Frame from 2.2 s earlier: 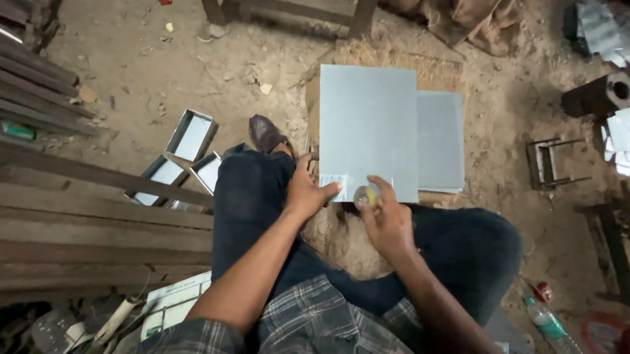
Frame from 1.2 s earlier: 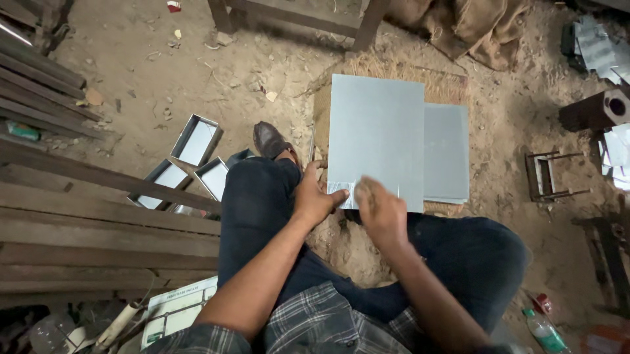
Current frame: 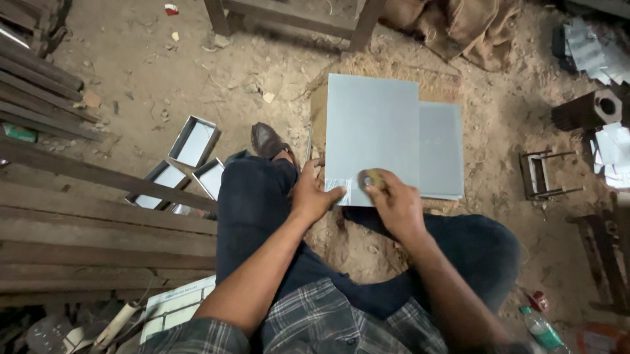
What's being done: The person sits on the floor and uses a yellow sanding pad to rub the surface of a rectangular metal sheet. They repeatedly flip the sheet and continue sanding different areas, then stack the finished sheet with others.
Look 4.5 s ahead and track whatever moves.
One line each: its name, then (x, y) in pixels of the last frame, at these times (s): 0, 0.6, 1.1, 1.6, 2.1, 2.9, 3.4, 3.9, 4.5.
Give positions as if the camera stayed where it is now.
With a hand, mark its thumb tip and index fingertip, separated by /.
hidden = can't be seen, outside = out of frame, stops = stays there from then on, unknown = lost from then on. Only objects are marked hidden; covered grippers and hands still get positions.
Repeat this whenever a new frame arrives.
round yellow sanding pad: (371, 180) (333, 176) (325, 177) (347, 178) (366, 180) (388, 190) stops
left hand: (343, 192)/(324, 164) (343, 196)/(328, 166) (345, 194)/(329, 167) (343, 195)/(330, 170) (345, 195)/(333, 170) (345, 193)/(336, 170) (344, 194)/(333, 169) (345, 212)/(327, 184) (335, 207)/(329, 187)
right hand: (371, 188)/(375, 173) (336, 180)/(334, 175) (333, 182)/(333, 177) (347, 180)/(344, 177) (368, 181)/(370, 177) (386, 193)/(390, 190) stops

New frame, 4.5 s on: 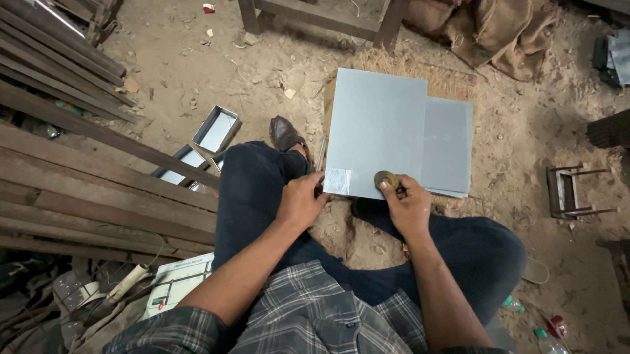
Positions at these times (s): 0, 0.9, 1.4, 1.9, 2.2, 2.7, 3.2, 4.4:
round yellow sanding pad: (386, 181) (351, 159) (334, 162) (335, 163) (345, 162) (351, 160) (346, 164) (406, 198)
small rectangular metal plate: (338, 181) (335, 181) (335, 180) (334, 181) (334, 179) (333, 179) (334, 181) (349, 193)
left hand: (329, 192)/(325, 173) (338, 179)/(328, 180) (338, 177)/(328, 177) (338, 177)/(332, 179) (335, 176)/(330, 176) (336, 174)/(330, 175) (335, 175)/(328, 175) (349, 194)/(350, 198)
right hand: (384, 182)/(389, 180) (350, 162)/(351, 158) (334, 166)/(333, 160) (334, 166)/(333, 161) (340, 164)/(339, 161) (354, 161)/(355, 158) (338, 165)/(338, 162) (408, 200)/(401, 201)

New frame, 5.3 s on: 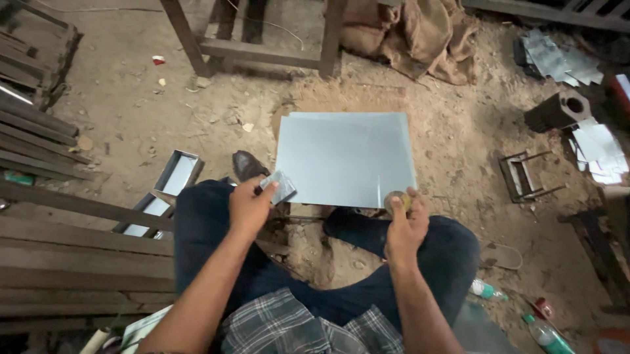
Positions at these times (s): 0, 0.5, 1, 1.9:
large grey metal sheet: (345, 160) (343, 178) (344, 179) (345, 164)
round yellow sanding pad: (397, 202) (392, 204) (380, 209) (377, 208)
left hand: (274, 183)/(268, 177) (278, 195)/(276, 200) (280, 194)/(282, 194) (273, 189)/(272, 197)
right hand: (396, 200)/(398, 196) (390, 200)/(391, 200) (378, 205)/(385, 197) (374, 205)/(375, 203)

